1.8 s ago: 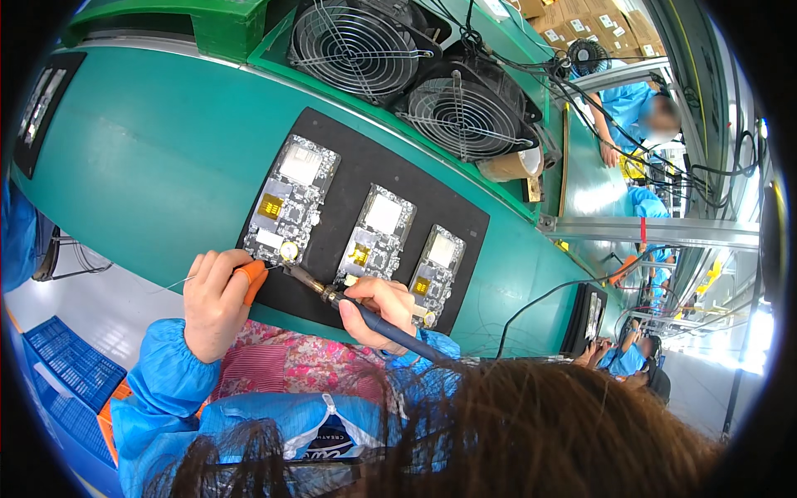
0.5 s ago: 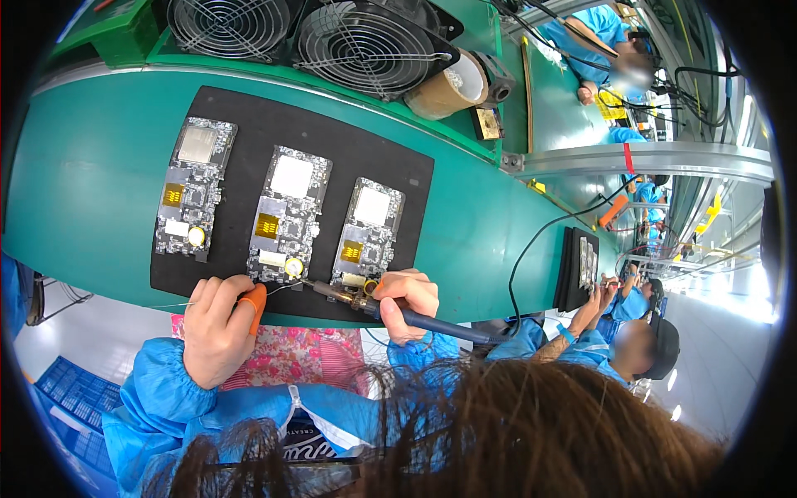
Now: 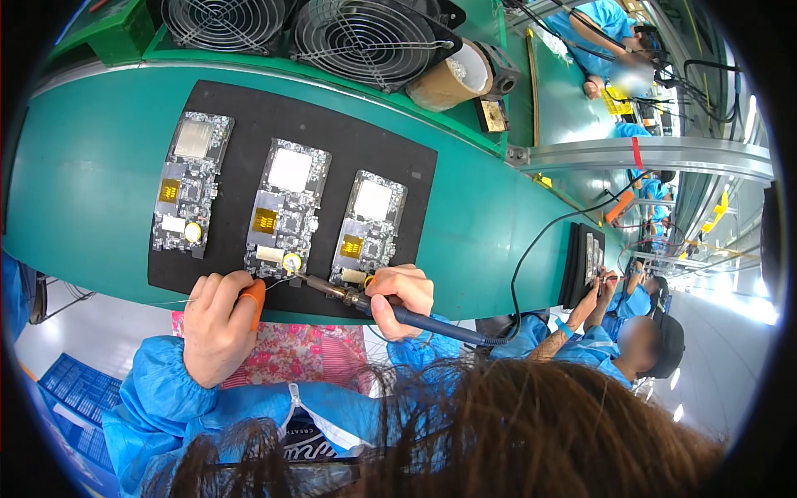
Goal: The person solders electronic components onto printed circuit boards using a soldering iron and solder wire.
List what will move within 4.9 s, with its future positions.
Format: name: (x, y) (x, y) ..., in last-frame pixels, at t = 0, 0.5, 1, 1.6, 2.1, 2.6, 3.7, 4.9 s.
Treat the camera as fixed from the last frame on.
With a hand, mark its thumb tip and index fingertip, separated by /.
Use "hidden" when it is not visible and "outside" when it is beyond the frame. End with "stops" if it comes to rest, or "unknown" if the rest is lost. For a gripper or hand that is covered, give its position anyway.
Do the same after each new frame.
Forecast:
soldering iron with dark blue handle: (396, 312) (397, 314) (401, 313) (399, 317) (395, 315) (398, 318) (384, 319) (436, 262)
thin solder wire: (254, 291) (246, 291) (248, 293) (254, 292) (252, 290) (246, 289) (247, 279) (237, 289)
black foam tray with three circuit boards: (289, 207) (289, 207) (289, 207) (289, 207) (289, 207) (289, 207) (289, 207) (258, 203)
left hand: (250, 299)/(251, 293) (263, 300)/(277, 271) (261, 302)/(277, 268) (258, 303)/(263, 283) (255, 297)/(259, 284) (246, 295)/(246, 282) (265, 294)/(271, 277) (237, 291)/(234, 276)
right hand: (370, 296)/(375, 295) (369, 297)/(373, 296) (376, 295)/(380, 296) (376, 299)/(379, 300) (370, 298)/(377, 298) (377, 299)/(382, 299) (357, 301)/(363, 303) (444, 248)/(430, 243)

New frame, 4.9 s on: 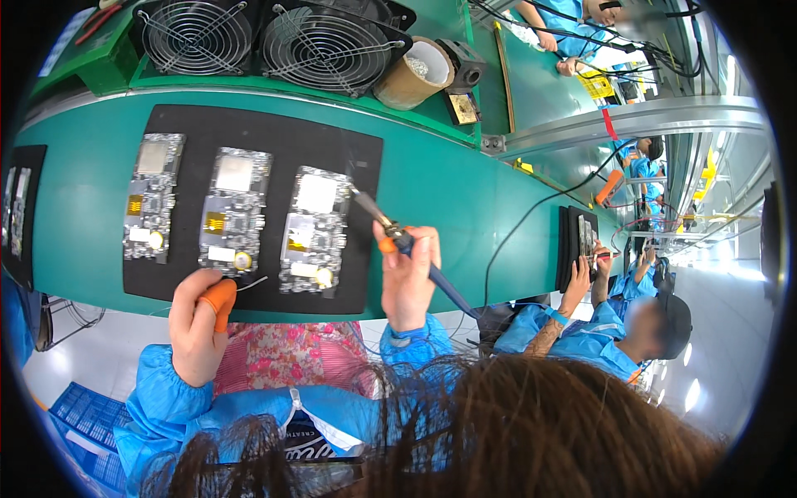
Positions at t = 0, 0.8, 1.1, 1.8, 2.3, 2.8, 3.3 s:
soldering iron with dark blue handle: (416, 253) (400, 310) (397, 310) (396, 309) (404, 305) (390, 316) (386, 314)
thin solder wire: (227, 294) (258, 309) (259, 307) (255, 304) (253, 301) stops
black foam tray with three circuit boards: (242, 212) (215, 213) stops
left hand: (228, 297)/(222, 281) (258, 312)/(251, 306) (259, 311)/(252, 305) (272, 317)/(276, 310) (272, 319)/(280, 306) (250, 313)/(254, 297) (259, 310)/(263, 293)
right hand: (422, 238)/(409, 235) (377, 295)/(379, 297) (372, 295)/(377, 299) (371, 294)/(376, 298) (390, 290)/(388, 293) (369, 300)/(371, 302) (363, 299)/(368, 302)

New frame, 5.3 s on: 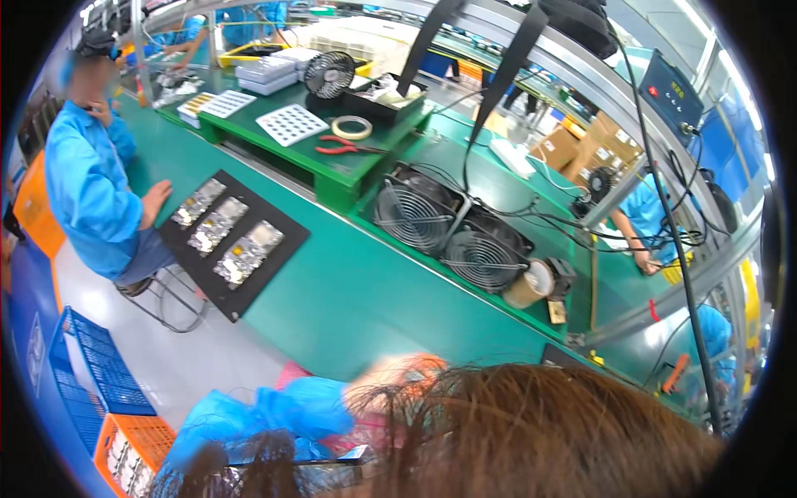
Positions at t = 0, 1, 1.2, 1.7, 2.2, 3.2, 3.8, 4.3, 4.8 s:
soldering iron with dark blue handle: hidden hidden (469, 351) (466, 407) (413, 374) (401, 374) (406, 373) (395, 373) (393, 372)
black foam tray with three circuit boards: (228, 237) (317, 303) (375, 323) (398, 332) stops
left hand: (416, 386)/(422, 373) (357, 393)/(365, 392) (407, 412)/(418, 418) (356, 392)/(367, 397) (309, 338)/(309, 329) (325, 345)/(321, 336) (309, 334)/(310, 323) (317, 343)/(315, 332) (324, 344)/(323, 334)
right hand: (562, 428)/(562, 423) (465, 387)/(483, 377) (482, 388)/(499, 379) (455, 389)/(458, 388) (395, 354)/(400, 358) (384, 358)/(389, 359) (390, 356)/(395, 358) (379, 358)/(385, 360) (378, 358)/(382, 356)

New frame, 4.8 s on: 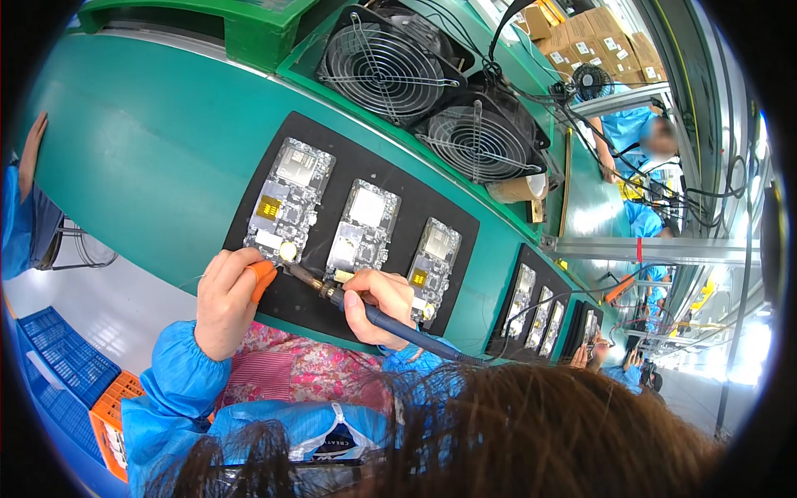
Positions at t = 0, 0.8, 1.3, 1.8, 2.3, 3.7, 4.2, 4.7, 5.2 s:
soldering iron with dark blue handle: (369, 312) (449, 342) (439, 341) (438, 340) (440, 342) (493, 349) (485, 352) (484, 352) (491, 355)
thin solder wire: (259, 270) (323, 311) (324, 305) (328, 302) (317, 307) (371, 327) (384, 323) stops
left hand: (264, 277)/(260, 267) (320, 314)/(317, 307) (324, 309)/(320, 308) (340, 307)/(341, 301) (316, 310)/(318, 302) (374, 333)/(377, 323) (388, 327)/(390, 323) (391, 328)/(396, 326) (383, 326)/(390, 318)
right hand: (344, 293)/(350, 290) (434, 323)/(434, 320) (422, 324)/(424, 320) (419, 323)/(422, 322) (423, 325)/(425, 324) (490, 336)/(479, 333) (479, 339)/(475, 340) (475, 338)/(473, 341) (486, 342)/(479, 343)

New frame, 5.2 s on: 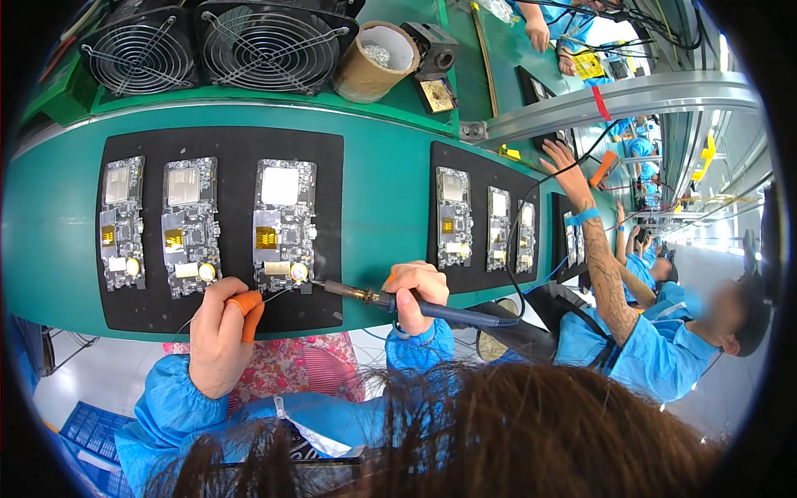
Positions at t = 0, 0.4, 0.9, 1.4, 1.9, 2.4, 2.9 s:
soldering iron with dark blue handle: (411, 306) (398, 311) (395, 309) (411, 316) (437, 329) (489, 347) (574, 383)
black foam tray with three circuit boards: (204, 227) (204, 227) (204, 227) (204, 227) (218, 225) (241, 238) (451, 237)
left hand: (258, 307)/(251, 298) (259, 308)/(258, 301) (267, 303)/(268, 295) (160, 296)/(154, 278) (102, 266)/(102, 240) (147, 298)/(153, 251) (329, 265)/(347, 215)
right hand: (394, 291)/(393, 292) (375, 298)/(379, 297) (373, 296)/(378, 296) (402, 306)/(397, 301) (428, 312)/(417, 300) (500, 330)/(486, 322) (594, 381)/(583, 364)

